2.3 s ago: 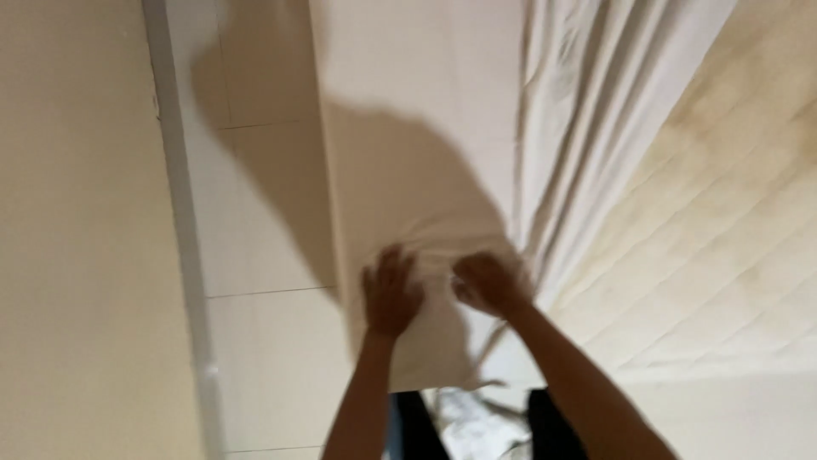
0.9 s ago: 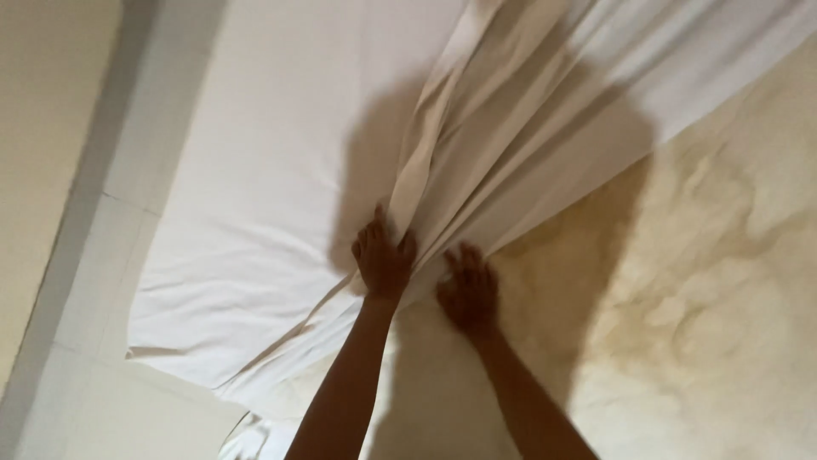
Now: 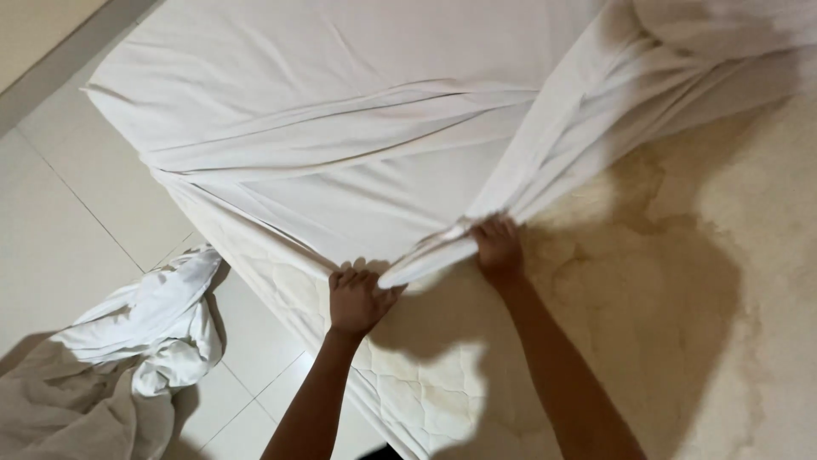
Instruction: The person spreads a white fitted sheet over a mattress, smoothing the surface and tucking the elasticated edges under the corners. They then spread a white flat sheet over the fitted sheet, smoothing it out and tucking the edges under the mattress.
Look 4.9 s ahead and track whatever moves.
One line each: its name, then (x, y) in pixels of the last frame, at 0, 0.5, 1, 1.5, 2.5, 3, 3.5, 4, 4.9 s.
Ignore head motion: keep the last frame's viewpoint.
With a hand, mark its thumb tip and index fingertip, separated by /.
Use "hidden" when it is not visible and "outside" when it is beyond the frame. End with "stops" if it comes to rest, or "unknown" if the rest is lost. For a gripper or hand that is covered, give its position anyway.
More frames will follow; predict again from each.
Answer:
white fitted sheet: (428, 121) (438, 227) (447, 257) (477, 236) (520, 354) (542, 429) (597, 424) (595, 368) (538, 378)
left hand: (396, 285)/(378, 283) (420, 377)/(399, 355) (455, 353)/(434, 326) (485, 302)/(476, 294) outside outside outside outside (535, 446)/(541, 422)
right hand: (481, 242)/(471, 229) (464, 369)/(461, 358) (494, 356)/(490, 342) (536, 308)/(531, 293) outside outside outside outside (604, 431)/(602, 419)

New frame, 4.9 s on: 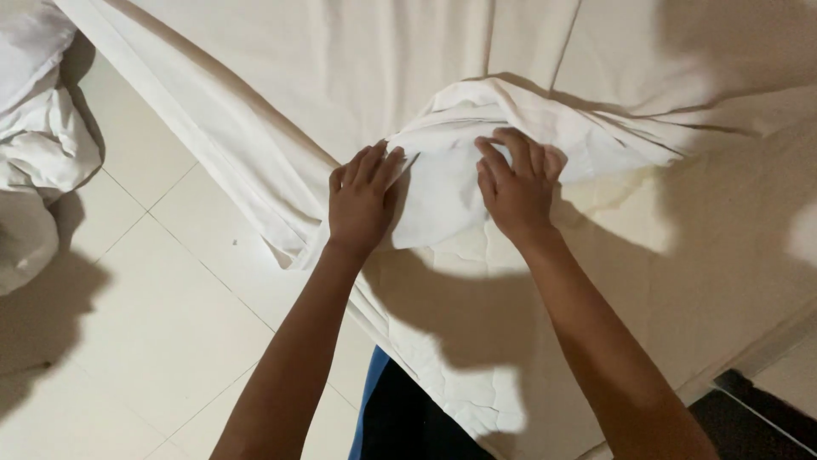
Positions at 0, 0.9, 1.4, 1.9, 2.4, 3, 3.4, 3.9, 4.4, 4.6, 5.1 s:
white fitted sheet: (396, 83) (419, 60) (464, 15) (462, 22) (451, 100) (479, 60) (445, 66) (471, 50) (482, 74) (474, 89) (469, 111)
left hand: (393, 185)/(398, 148) (407, 120)/(410, 100) (448, 172)/(445, 120) (485, 215)/(488, 185) (526, 248)/(549, 193) (498, 75)/(480, 10) (498, 130)/(490, 60) (541, 169)/(527, 161) (563, 158)/(579, 127) (555, 149)/(554, 136) (559, 271)/(584, 253)
right hand: (481, 167)/(477, 144) (548, 140)/(570, 96) (610, 199)/(606, 159) (561, 232)/(579, 164) (559, 238)/(592, 201) (581, 166)/(617, 126) (587, 149)/(592, 118) (626, 221)/(638, 202) (605, 165)/(606, 157) (604, 171)/(624, 137) (581, 267)/(576, 262)

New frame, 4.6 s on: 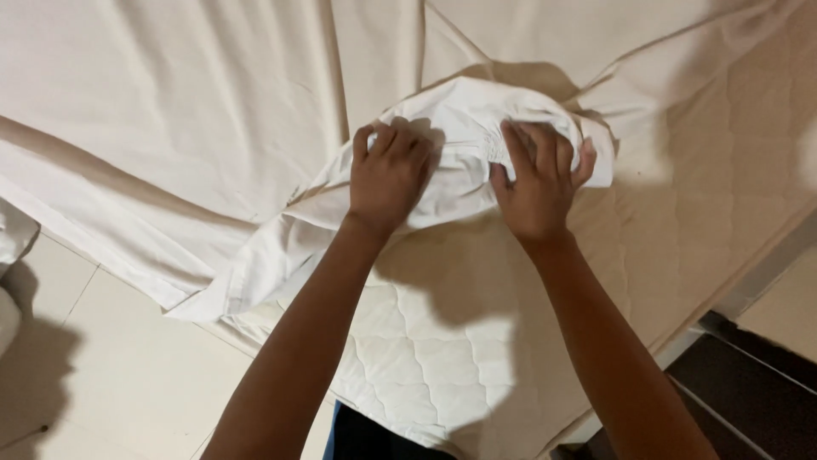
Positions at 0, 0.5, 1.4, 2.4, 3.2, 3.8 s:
white fitted sheet: (332, 109) (326, 136) (504, 323) (496, 387) (485, 344) (465, 396)
left hand: (435, 155)/(432, 142) (461, 285)/(478, 264) outside outside outside outside
right hand: (496, 167)/(505, 130) (489, 273)/(480, 270) (533, 458)/(529, 450) outside outside/(559, 459) outside

